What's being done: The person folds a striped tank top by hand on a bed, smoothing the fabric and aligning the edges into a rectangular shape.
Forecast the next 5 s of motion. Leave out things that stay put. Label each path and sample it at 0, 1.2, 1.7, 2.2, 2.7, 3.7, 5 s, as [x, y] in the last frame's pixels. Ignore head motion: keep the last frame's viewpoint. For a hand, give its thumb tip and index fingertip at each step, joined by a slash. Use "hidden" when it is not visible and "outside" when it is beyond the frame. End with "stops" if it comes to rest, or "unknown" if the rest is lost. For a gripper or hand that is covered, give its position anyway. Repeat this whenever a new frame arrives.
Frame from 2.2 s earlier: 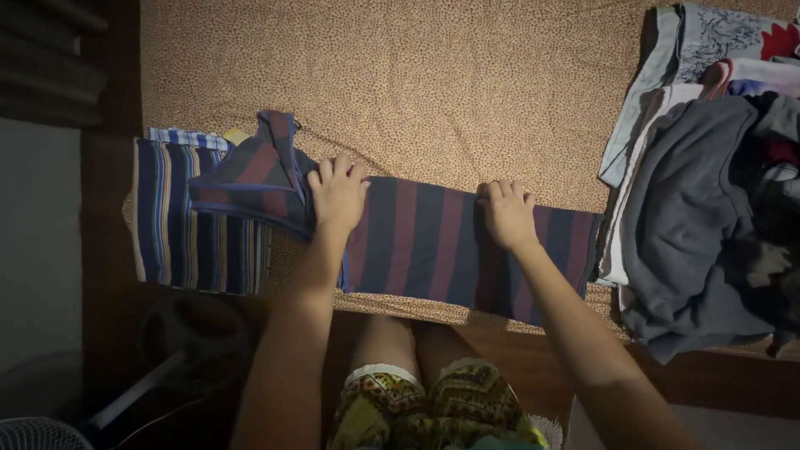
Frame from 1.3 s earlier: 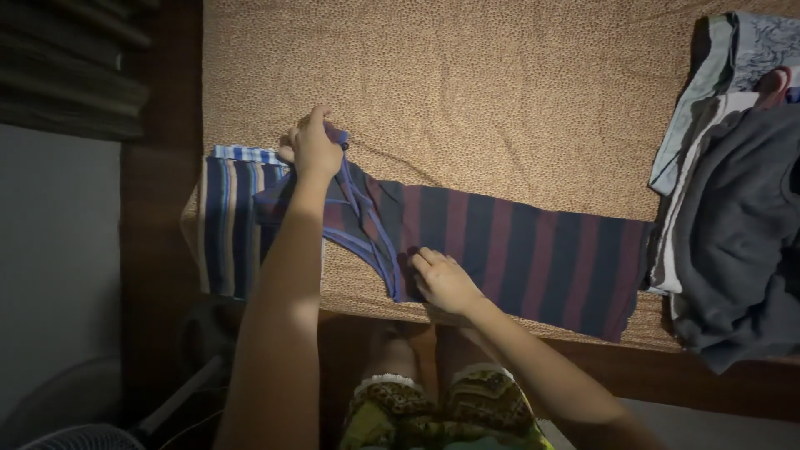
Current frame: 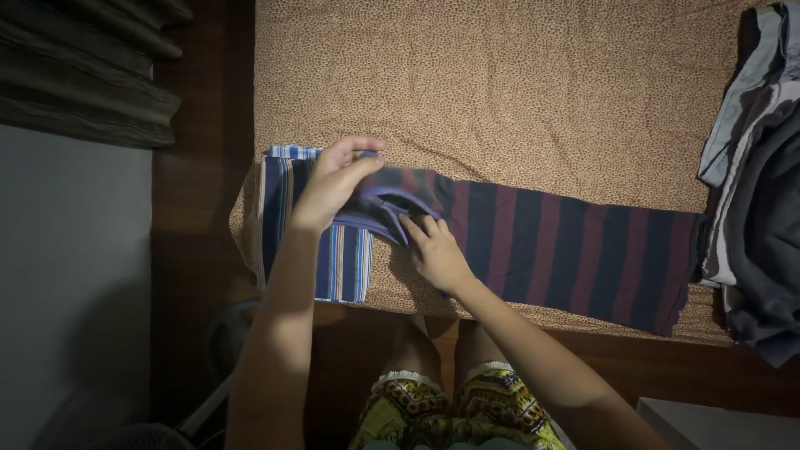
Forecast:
left hand: [379, 161]/[384, 145] [342, 193]/[338, 162] [327, 202]/[339, 168] [332, 184]/[336, 187] [314, 194]/[321, 196] [354, 135]/[337, 149] [333, 192]/[300, 192]
right hand: [417, 254]/[403, 216] [437, 272]/[449, 251] [439, 279]/[442, 261] [440, 278]/[441, 260] [443, 280]/[445, 264] [501, 232]/[509, 216] [450, 281]/[440, 250]

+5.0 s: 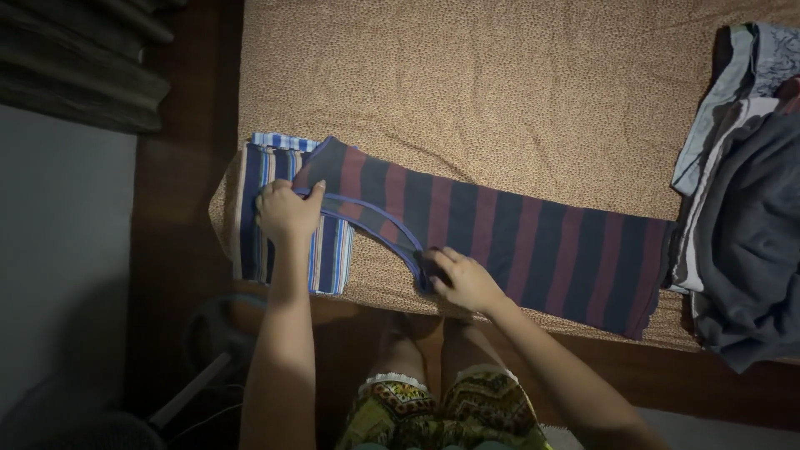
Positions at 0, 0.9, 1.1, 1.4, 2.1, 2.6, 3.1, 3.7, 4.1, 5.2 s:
navy and maroon striped tank top: [479, 240] [532, 256] stops
left hand: [321, 188]/[288, 187] [517, 256]/[505, 243] [503, 256]/[501, 238] [423, 188]/[440, 171] [422, 206]/[439, 194] [427, 208]/[429, 193] [422, 193]/[426, 188] [419, 258]/[431, 237] [419, 232]/[414, 226] [412, 252]/[419, 243]
right hand: [434, 282]/[426, 251] [536, 203]/[500, 206] [520, 218]/[507, 220] [497, 231]/[512, 214] [497, 249]/[504, 249] [499, 251]/[503, 248] [497, 259]/[498, 249] [493, 263]/[507, 244] [515, 237]/[520, 232] [512, 247]/[516, 233]

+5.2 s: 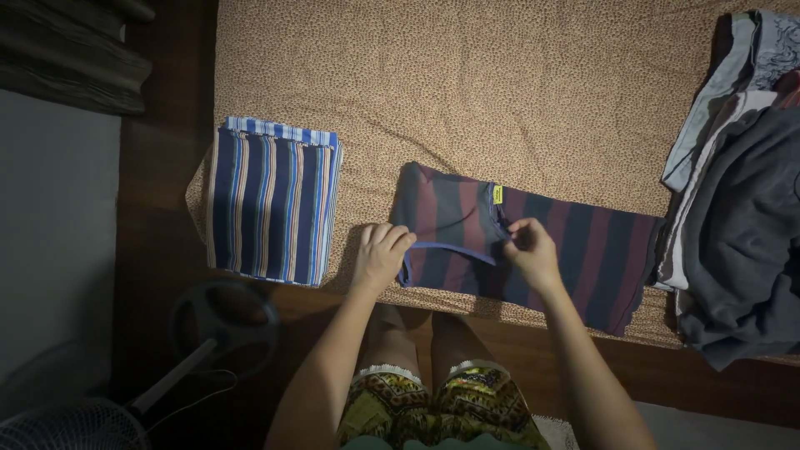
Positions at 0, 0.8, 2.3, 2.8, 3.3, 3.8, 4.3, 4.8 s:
left hand: [405, 245]/[411, 237] [409, 186]/[417, 179] [416, 171]/[408, 168] [432, 219]/[434, 183] [434, 235]/[421, 191] [394, 255]/[389, 241] [411, 239]/[397, 206] [437, 270]/[445, 206]
right hand: [506, 243]/[511, 228] [482, 192]/[494, 180] [491, 217]/[501, 217] [494, 236]/[504, 232] [506, 242]/[512, 241] [498, 248]/[505, 247] [475, 244]/[487, 207] [478, 237]/[493, 209]

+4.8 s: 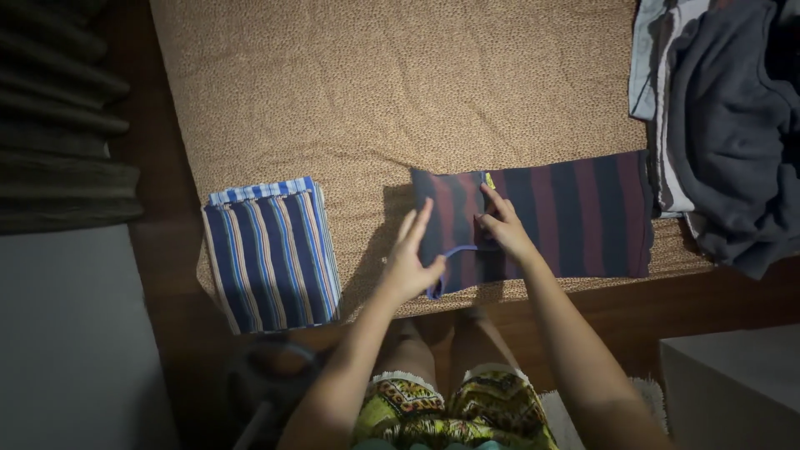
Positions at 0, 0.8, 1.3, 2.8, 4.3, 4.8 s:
navy and maroon striped tank top: [531, 222] [575, 220] [581, 222] [566, 219] [575, 224] [581, 225]
left hand: [443, 261]/[428, 199] [589, 262]/[585, 190] [615, 264]/[614, 204] [514, 288]/[518, 284] [517, 179]/[498, 178] [514, 176]/[490, 167]
right hand: [478, 217]/[483, 186] [589, 199]/[558, 199] [627, 209]/[589, 210] [571, 275]/[568, 274] [586, 167]/[592, 166] [595, 167]/[606, 165]

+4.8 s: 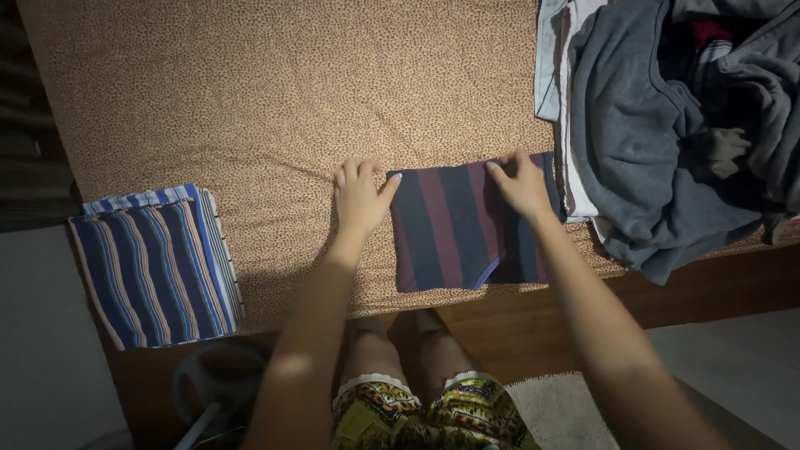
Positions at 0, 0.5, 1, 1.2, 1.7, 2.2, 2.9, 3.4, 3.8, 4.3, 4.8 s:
navy and maroon striped tank top: [471, 225] [471, 227] [467, 229] [466, 226] [461, 230] [451, 231] [442, 234] stops
left hand: [397, 178]/[376, 168] [406, 211]/[389, 216] [470, 258]/[466, 211] [487, 251]/[479, 192] [491, 259]/[486, 182] [467, 251]/[478, 186] [467, 183]/[454, 168] [461, 183]/[454, 169] [481, 170]/[466, 167] [496, 161]/[482, 159] [458, 189]/[451, 165]
right hand: [488, 165]/[504, 162] [487, 183]/[501, 189] [528, 235]/[555, 228] [523, 237]/[558, 231] [517, 246]/[520, 237] [481, 258]/[496, 202] [445, 296]/[468, 254] [449, 302]/[465, 275] [463, 290]/[469, 275] [491, 280]/[494, 279] [481, 281]/[480, 277]

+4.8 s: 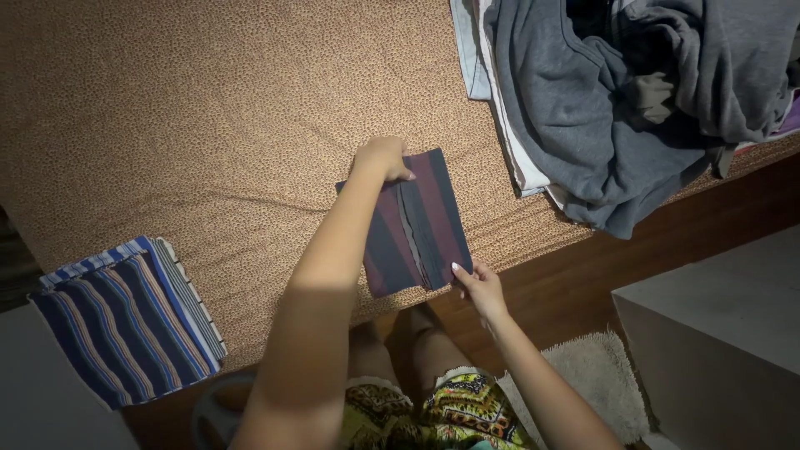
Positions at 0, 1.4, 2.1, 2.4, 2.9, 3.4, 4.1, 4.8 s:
navy and maroon striped tank top: [404, 225] [414, 198] [411, 200] [411, 202] [410, 203] [406, 201] [403, 202] [408, 207]
left hand: [412, 181]/[403, 159] [342, 232]/[350, 225] [345, 207]/[343, 214] [348, 205]/[348, 212] [335, 190]/[340, 198] [343, 143]/[341, 163] [406, 191]/[399, 156] [363, 218]/[326, 217]
right hand: [455, 267]/[455, 263] [476, 250]/[473, 232] [475, 222]/[479, 228] [469, 207]/[470, 215] [479, 192]/[477, 201] [459, 145]/[464, 161] [411, 188]/[413, 156] [451, 211]/[475, 192]

